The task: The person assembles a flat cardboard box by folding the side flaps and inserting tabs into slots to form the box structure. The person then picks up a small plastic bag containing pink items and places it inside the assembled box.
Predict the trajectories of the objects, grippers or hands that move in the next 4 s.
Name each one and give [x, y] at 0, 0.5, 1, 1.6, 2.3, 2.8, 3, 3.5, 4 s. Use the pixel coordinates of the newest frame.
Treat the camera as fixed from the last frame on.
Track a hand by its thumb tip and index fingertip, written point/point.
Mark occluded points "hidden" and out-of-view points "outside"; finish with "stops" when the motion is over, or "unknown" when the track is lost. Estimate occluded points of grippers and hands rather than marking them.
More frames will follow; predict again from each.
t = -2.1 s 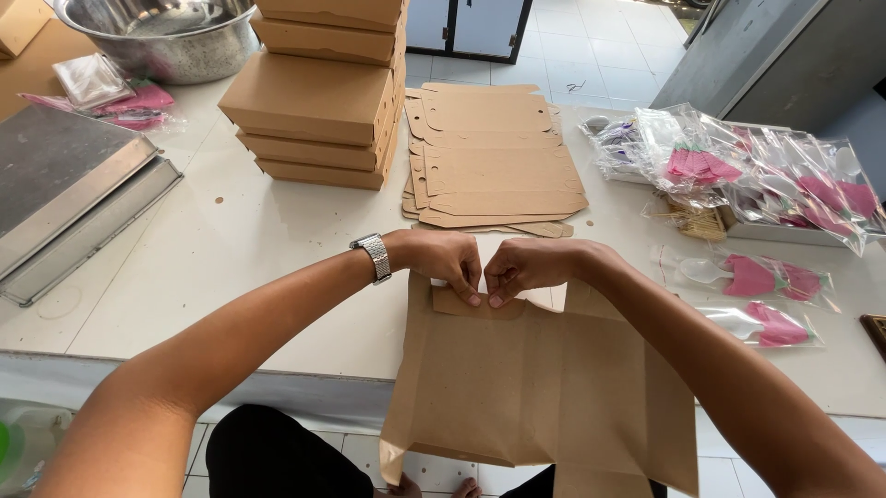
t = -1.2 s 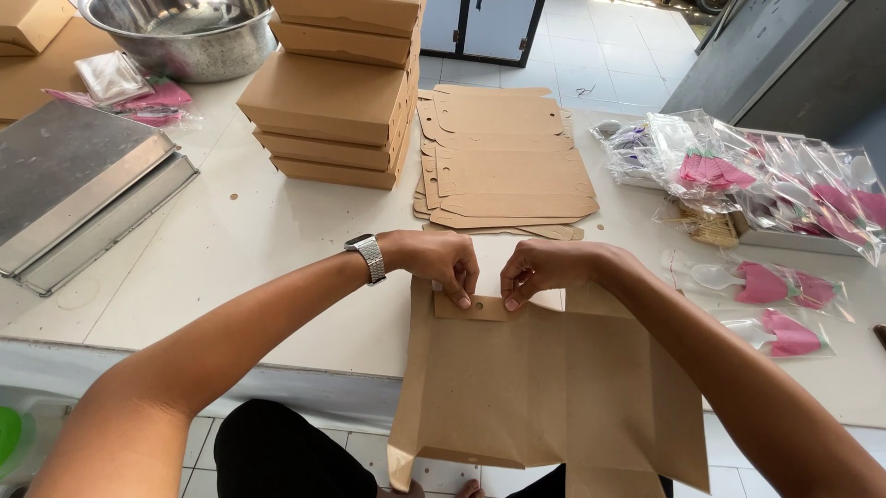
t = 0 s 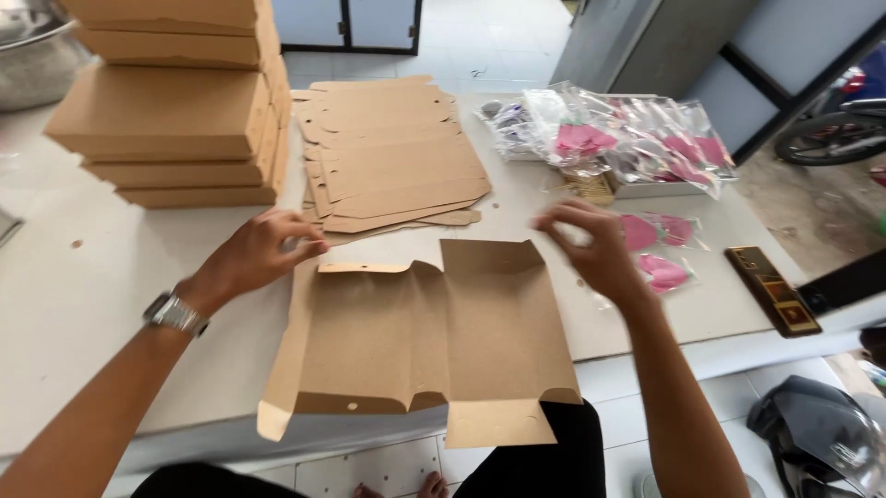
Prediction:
spoon packet with pink napkin: [659, 274] [651, 268] [641, 227] [643, 226] [630, 250] stops
clear packet with pink contents: [584, 138] [584, 138] hidden hidden [628, 195] [629, 187] [630, 186] [634, 115] [503, 128]
left hand: [324, 247]/[324, 248] [311, 248]/[312, 244] [309, 247]/[313, 242] [309, 246]/[313, 243] [309, 245]/[309, 246] [307, 244]/[308, 246] [308, 245]/[309, 245] [338, 208]/[335, 216] [503, 134]/[493, 143]
right hand: [536, 226]/[533, 230] [653, 281]/[645, 265] [612, 247]/[614, 232] [611, 246]/[613, 235] [654, 146]/[649, 207] [635, 179]/[643, 167] [634, 183]/[659, 118] [655, 124]/[660, 101] [539, 110]/[534, 116]

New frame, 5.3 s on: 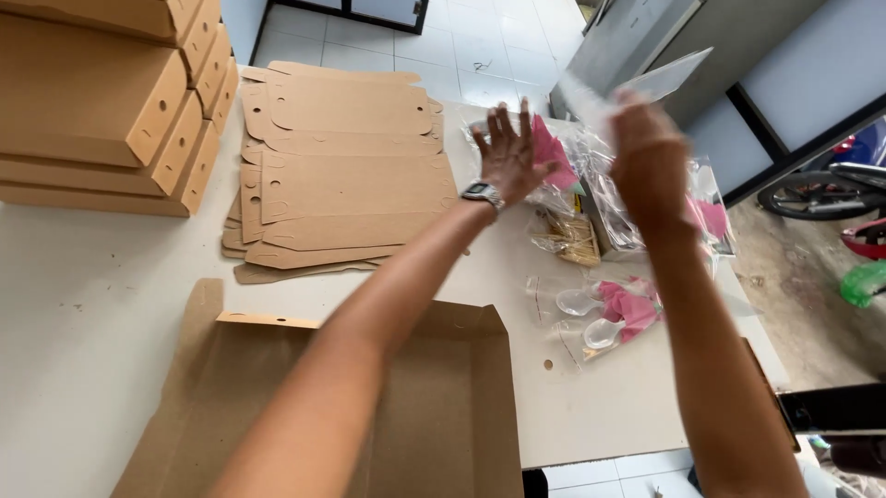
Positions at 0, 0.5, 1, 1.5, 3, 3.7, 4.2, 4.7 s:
brown cardboard box blank: [395, 408] [395, 408] [395, 408] [395, 408] [395, 408] [395, 408] [395, 408] [351, 447]
spoon packet with pink napkin: [613, 326] [613, 326] [610, 328] [612, 329] [658, 304] hidden hidden hidden
spoon packet with pink napkin: [598, 299] [598, 299] [594, 301] [618, 302] [679, 291] hidden hidden hidden
stack of clear plastic bags: [637, 90] [543, 170] stops
left hand: [565, 164]/[523, 101] [402, 229]/[406, 184] [244, 286]/[251, 260] [226, 284]/[233, 262] [221, 274]/[232, 256] [224, 275]/[236, 256] [242, 317]/[221, 306] [173, 310]/[157, 310]
right hand: [645, 128]/[616, 107] [613, 187]/[587, 188] [641, 321]/[644, 296] [604, 336]/[586, 320] [652, 286]/[648, 276] [693, 170]/[682, 167] [456, 356]/[446, 330] [542, 362]/[523, 358]

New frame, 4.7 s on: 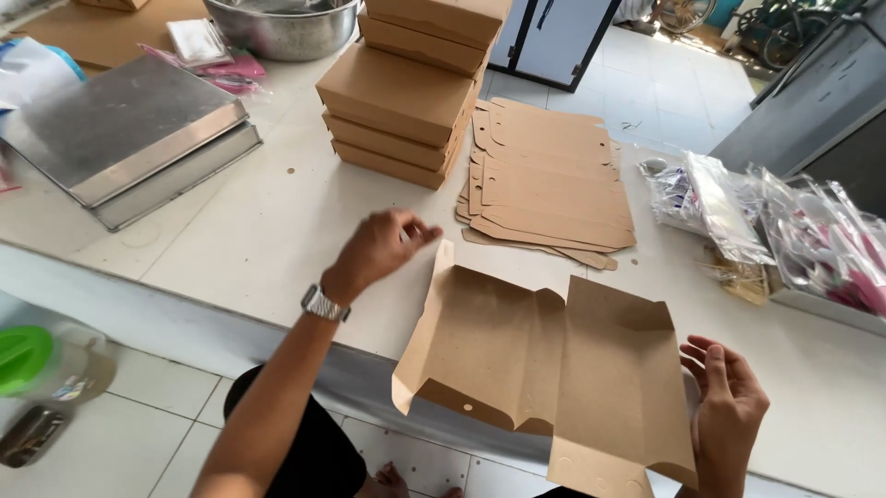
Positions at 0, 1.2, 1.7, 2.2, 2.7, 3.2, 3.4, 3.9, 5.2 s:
left hand: [442, 236]/[422, 238] [441, 362]/[445, 313] [445, 270]/[449, 246] [444, 243]/[450, 252] [423, 260]/[423, 276] [437, 297]/[444, 276] [443, 287]/[443, 265] [439, 300]/[442, 279] outside/[589, 432]
right hand: [714, 348]/[693, 344] [745, 469]/[727, 463] [698, 369]/[684, 367] [701, 370]/[686, 370] [697, 369]/[683, 368] [695, 368]/[682, 368] [694, 368]/[680, 369] [703, 369]/[687, 371] [627, 483]/[660, 459]

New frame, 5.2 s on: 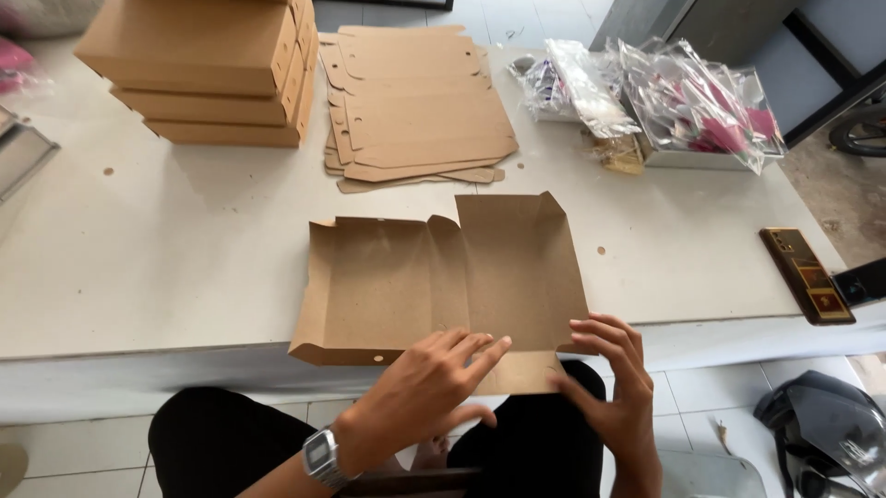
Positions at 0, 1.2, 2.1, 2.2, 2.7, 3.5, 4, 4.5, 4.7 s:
brown cardboard box blank: [450, 284] [451, 265] [431, 266] [429, 263] [424, 255] [397, 288] [481, 275] [574, 185] [588, 206]
left hand: [496, 421]/[506, 340] [508, 326]/[530, 304] [500, 398]/[487, 386] [519, 373]/[513, 334] [522, 286]/[525, 254] [524, 354]/[519, 341] [552, 408]/[547, 412] [471, 289]/[469, 288] [485, 296]/[488, 282]
right hand: [549, 372]/[571, 341] [576, 330]/[580, 315] [597, 283]/[596, 271] [564, 256]/[604, 241] [565, 276]/[569, 272] [525, 296]/[532, 329] [591, 399]/[584, 397] [526, 298]/[523, 296] [546, 306]/[539, 303]

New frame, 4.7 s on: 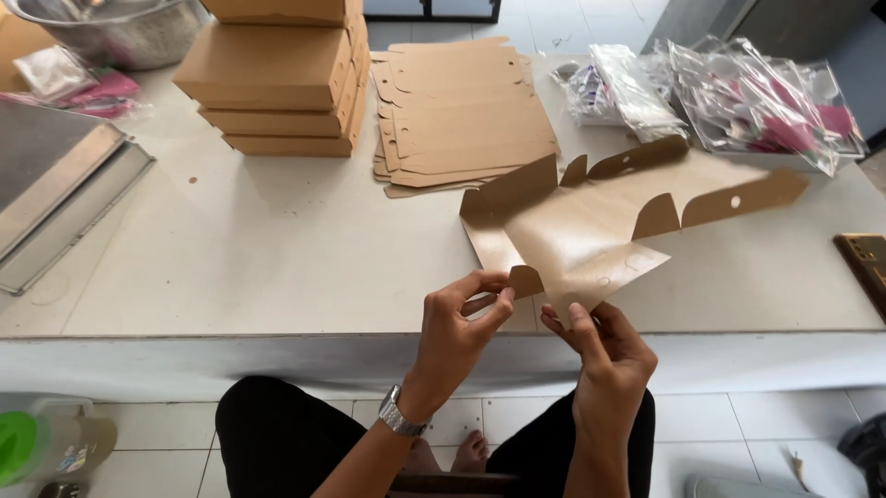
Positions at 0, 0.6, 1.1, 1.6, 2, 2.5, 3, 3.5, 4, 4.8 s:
brown cardboard box blank: [616, 208] [657, 239] [554, 150] [471, 241] [477, 239] [474, 234] [481, 230] [478, 216] [494, 199] [491, 200]
left hand: [512, 295]/[516, 282] [528, 308]/[533, 294] [511, 292]/[522, 291] [573, 334]/[566, 322] [576, 340]/[568, 332] [572, 329]/[571, 317] [571, 322]/[574, 317] [568, 318]/[563, 305] [563, 310]/[563, 305] [570, 311]/[566, 303]
right hand: [574, 307]/[568, 305] [600, 314]/[589, 314] [569, 297]/[558, 292] [615, 338]/[610, 323] [609, 337]/[596, 328] [596, 334]/[586, 320] [596, 331]/[591, 319] [586, 320]/[584, 314] [581, 314]/[580, 305] [581, 306]/[580, 309]

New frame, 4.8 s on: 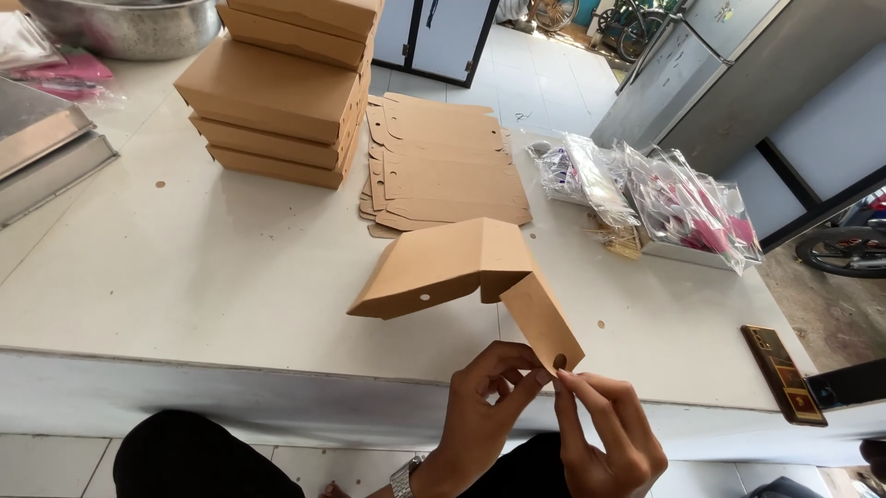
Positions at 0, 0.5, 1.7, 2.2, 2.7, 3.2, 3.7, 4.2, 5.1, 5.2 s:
brown cardboard box blank: [485, 260] [505, 257] [488, 267] [473, 267] [481, 280] [501, 290] [505, 300] [491, 325] [476, 329] [479, 326]
left hand: [545, 373]/[542, 365] [551, 376]/[543, 355] [553, 375]/[561, 359] [527, 367]/[536, 359] [546, 374]/[542, 374] [524, 347]/[527, 320] [549, 362]/[546, 343] [552, 396]/[558, 391] [529, 384]/[537, 390] [534, 385]/[537, 360]
right hand: [561, 371]/[562, 374] [554, 370]/[561, 372] [568, 370]/[573, 367] [549, 375]/[550, 360] [548, 376]/[578, 357] [565, 395]/[574, 361] [590, 376]/[599, 368] [585, 402]/[584, 387] [577, 399]/[574, 385] [576, 397]/[572, 387]

